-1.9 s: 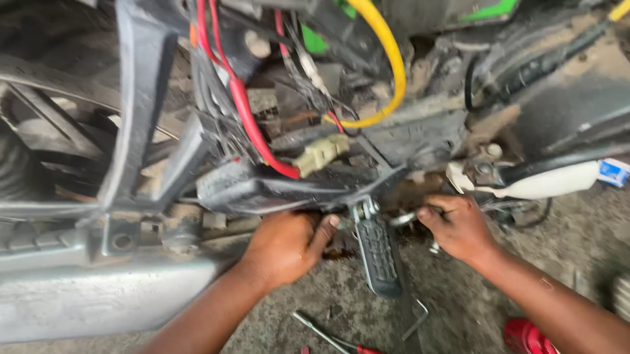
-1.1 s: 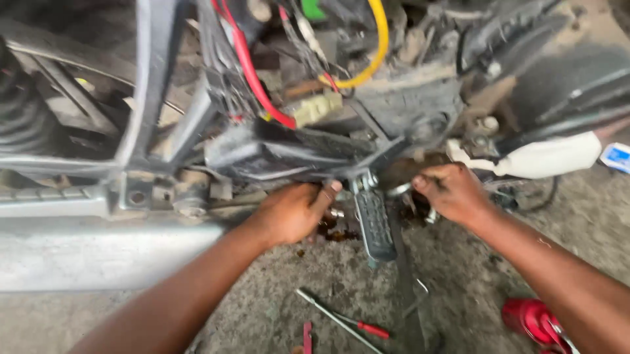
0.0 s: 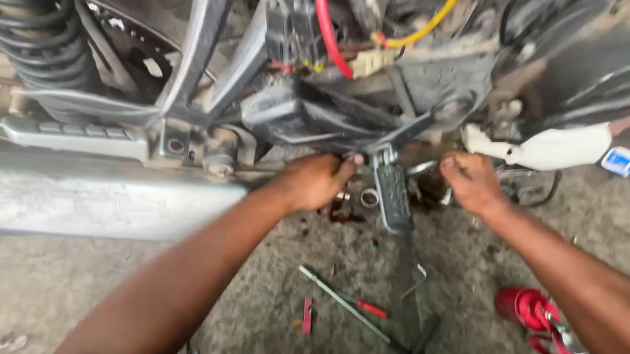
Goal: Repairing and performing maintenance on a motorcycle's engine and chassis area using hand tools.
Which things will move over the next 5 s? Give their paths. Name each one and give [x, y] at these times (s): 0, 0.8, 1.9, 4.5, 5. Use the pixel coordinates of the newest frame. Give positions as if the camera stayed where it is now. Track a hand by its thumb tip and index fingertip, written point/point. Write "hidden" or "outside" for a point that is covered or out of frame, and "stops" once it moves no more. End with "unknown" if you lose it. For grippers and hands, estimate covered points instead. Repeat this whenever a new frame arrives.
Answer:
curved metal brake pedal lever: [423, 168] [427, 139] [443, 167] stops
folding rubber footpeg: [393, 197] [393, 197] [405, 183] hidden [423, 178]
left hand: [361, 157]/[337, 196] [367, 144]/[345, 142] [405, 195]/[403, 198] [434, 214]/[427, 203] [443, 197]/[424, 179]
right hand: [444, 160]/[454, 175] [420, 199]/[426, 213] [543, 296]/[543, 269] outside unknown

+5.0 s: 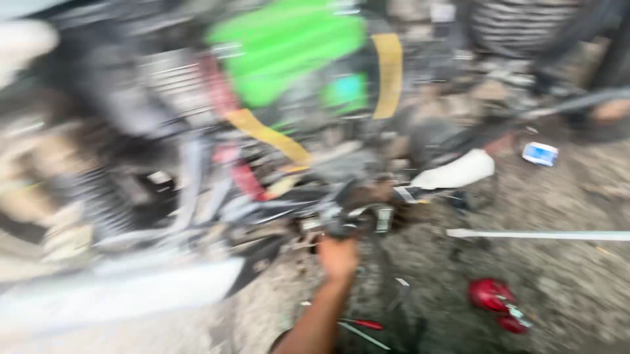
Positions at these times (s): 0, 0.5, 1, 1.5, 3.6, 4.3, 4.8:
long yellow-handled screwdriver: [548, 188] [419, 160] [408, 152] [407, 135] hidden [362, 130] [370, 176]
curved metal brake pedal lever: [362, 209] [362, 209] [345, 216] [352, 216] [350, 208] [353, 206] [355, 212]
folding rubber footpeg: [338, 224] [320, 229] [335, 239] stops
left hand: [356, 232]/[342, 222] [338, 231]/[313, 233] [305, 243]/[285, 228] [300, 241]/[289, 239] [290, 247]/[289, 238] [292, 241]/[289, 235] [293, 238]/[289, 233]

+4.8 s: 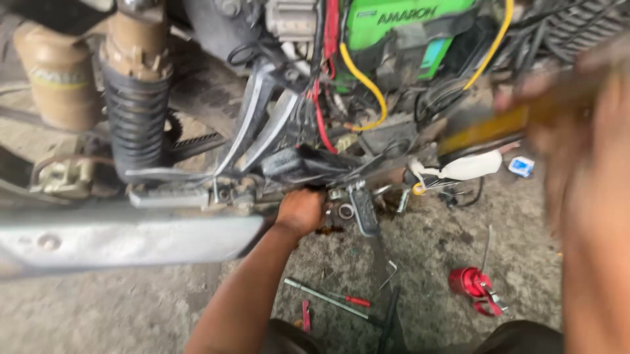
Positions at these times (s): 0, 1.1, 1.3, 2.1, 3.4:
long yellow-handled screwdriver: [438, 148] [504, 161] [463, 103] [451, 100] [451, 127]
left hand: [325, 204]/[321, 199] [332, 204]/[331, 202] [332, 211]/[330, 201] [339, 211]/[330, 203] [346, 206]/[330, 206]
right hand: [593, 56]/[558, 46] outside/[627, 97] outside outside [587, 51]/[565, 39]

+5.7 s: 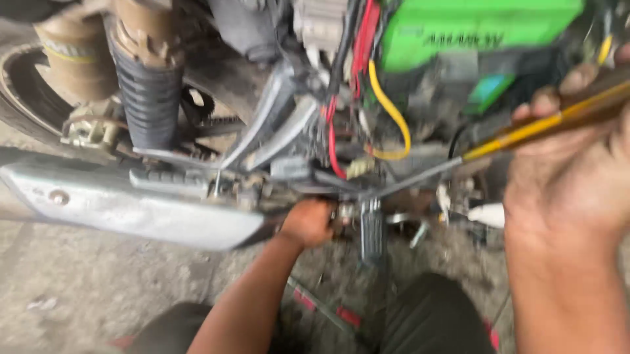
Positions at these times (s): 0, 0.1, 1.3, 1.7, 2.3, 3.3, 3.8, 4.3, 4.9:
long yellow-handled screwdriver: [453, 163] [452, 188] hidden [462, 169] [452, 183] [431, 193] [433, 195] [461, 185] [459, 196]
right hand: outside/[596, 104] outside/[600, 84] unknown

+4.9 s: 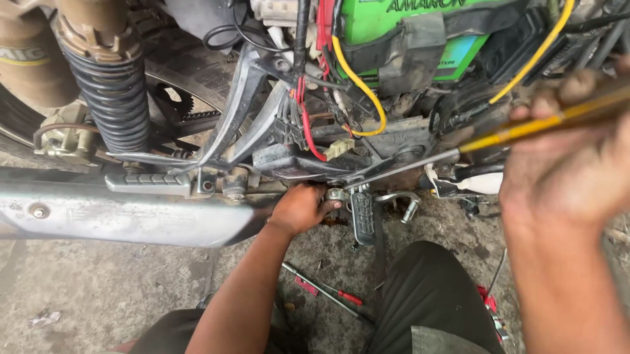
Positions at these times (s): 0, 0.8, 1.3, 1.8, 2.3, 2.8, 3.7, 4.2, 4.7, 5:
long yellow-handled screwdriver: [448, 154] [437, 144] [419, 141] [406, 145] [414, 156] [399, 164] [389, 143] [397, 151] [463, 220] [374, 289]
left hand: [338, 206]/[324, 197] [337, 202]/[326, 189] [336, 201]/[325, 191] [335, 200]/[326, 187] [336, 202]/[325, 187] [337, 206]/[331, 186] [334, 195]/[325, 182] [337, 204]/[326, 192] [334, 201]/[325, 190] [331, 203]/[315, 200]
right hand: [628, 93]/[584, 78] [599, 119]/[565, 102] [589, 78]/[535, 69] [560, 87]/[515, 70] [548, 99]/[514, 81] [543, 122]/[509, 105] [532, 131]/[491, 104] [559, 104]/[509, 89] [507, 253]/[476, 237] [332, 331]/[330, 326]

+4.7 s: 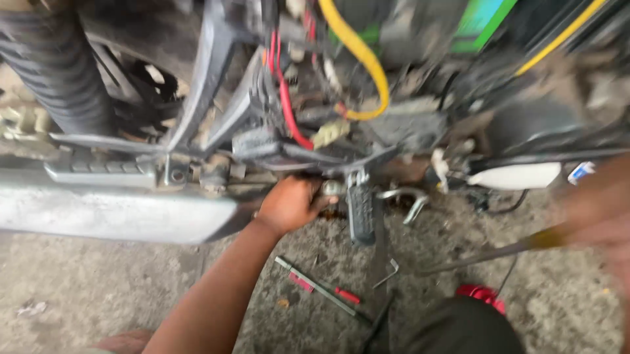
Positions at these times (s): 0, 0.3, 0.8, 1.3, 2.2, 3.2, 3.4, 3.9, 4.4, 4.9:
long yellow-handled screwdriver: [512, 248] [375, 306] outside stops
curved metal brake pedal lever: [390, 195] [386, 195] [383, 196] [389, 192] [395, 185] [393, 194] [391, 190] [394, 194] [379, 179] [368, 184]
left hand: [336, 201]/[326, 187] [332, 203]/[314, 198] [317, 202]/[311, 194] [321, 204]/[313, 195] [326, 204]/[316, 192] [329, 182]/[318, 202] [328, 182]/[314, 207] [332, 185]/[315, 212] [328, 165]/[339, 170] [315, 170]/[310, 167]
right hand: [579, 302]/[529, 272] [330, 349]/[328, 340] [445, 181]/[425, 185] [385, 198]/[391, 182] [388, 195]/[397, 182] [378, 195]/[393, 183] [378, 193]/[398, 187] [383, 193]/[398, 181] [377, 174]/[389, 176] [374, 166]/[384, 181]

